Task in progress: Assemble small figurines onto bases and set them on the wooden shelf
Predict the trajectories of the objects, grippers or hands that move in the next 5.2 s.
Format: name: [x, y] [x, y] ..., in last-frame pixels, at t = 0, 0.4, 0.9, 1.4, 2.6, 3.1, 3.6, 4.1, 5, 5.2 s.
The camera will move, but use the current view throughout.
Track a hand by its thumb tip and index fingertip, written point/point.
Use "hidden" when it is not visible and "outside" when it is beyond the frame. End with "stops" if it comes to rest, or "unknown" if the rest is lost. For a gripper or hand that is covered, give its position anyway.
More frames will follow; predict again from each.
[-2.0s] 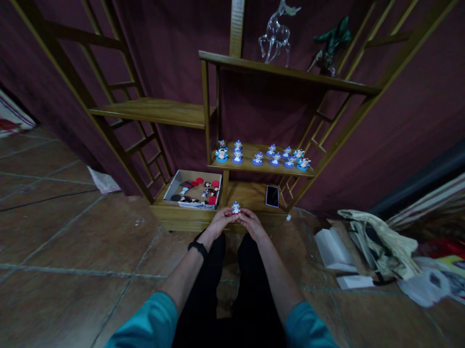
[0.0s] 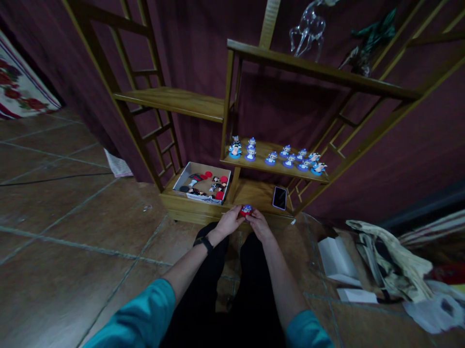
left hand: [244, 219]/[246, 206] [242, 217]/[245, 206] [240, 216]/[244, 210] [239, 217]/[246, 210] [242, 218]/[240, 211] [245, 216]/[244, 213] [242, 213]/[242, 206] [240, 212]/[242, 206] stops

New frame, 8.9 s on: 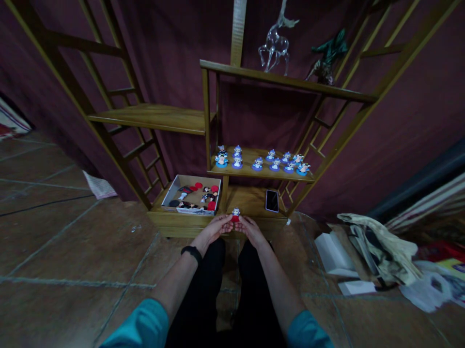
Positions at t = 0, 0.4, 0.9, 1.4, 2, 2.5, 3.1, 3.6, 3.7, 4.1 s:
blue and white figurine on red base: [236, 215] [236, 217] [236, 218] [237, 219] [255, 204] [261, 147] [254, 154] stops
left hand: [232, 217]/[234, 220] [233, 222]/[234, 217] [234, 224]/[234, 216] [235, 227]/[234, 218] [232, 219]/[234, 215] [236, 222]/[236, 221] stops
right hand: [241, 218]/[238, 220] [239, 223]/[238, 220] [238, 222]/[237, 217] [237, 223]/[239, 217] [257, 206]/[259, 199] [262, 144]/[263, 138] [255, 156]/[253, 151] stops

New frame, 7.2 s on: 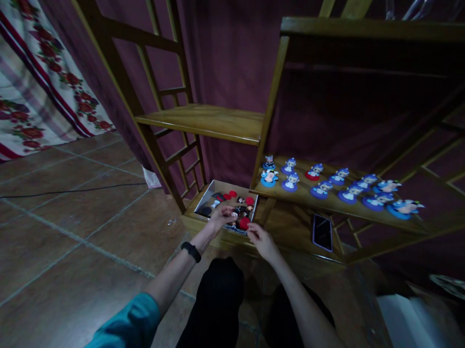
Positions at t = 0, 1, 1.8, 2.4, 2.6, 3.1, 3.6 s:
black-haired figurine: [234, 215] [249, 227] [255, 226] [263, 234] [264, 241] [267, 249] [267, 249]
round red base: [227, 196] [228, 196] [231, 208] [250, 238] [253, 245] [253, 249] [253, 249]
left hand: [238, 219]/[234, 210] [230, 200]/[226, 196] [234, 218]/[230, 208] [254, 247]/[250, 232] [258, 255]/[255, 238] [255, 259]/[259, 242] [253, 258]/[259, 242]
right hand: [250, 233]/[247, 226] [248, 228]/[249, 226] [250, 227]/[251, 224] [260, 235]/[261, 230] [262, 244]/[263, 235] [265, 251]/[264, 242] [264, 252]/[264, 243]

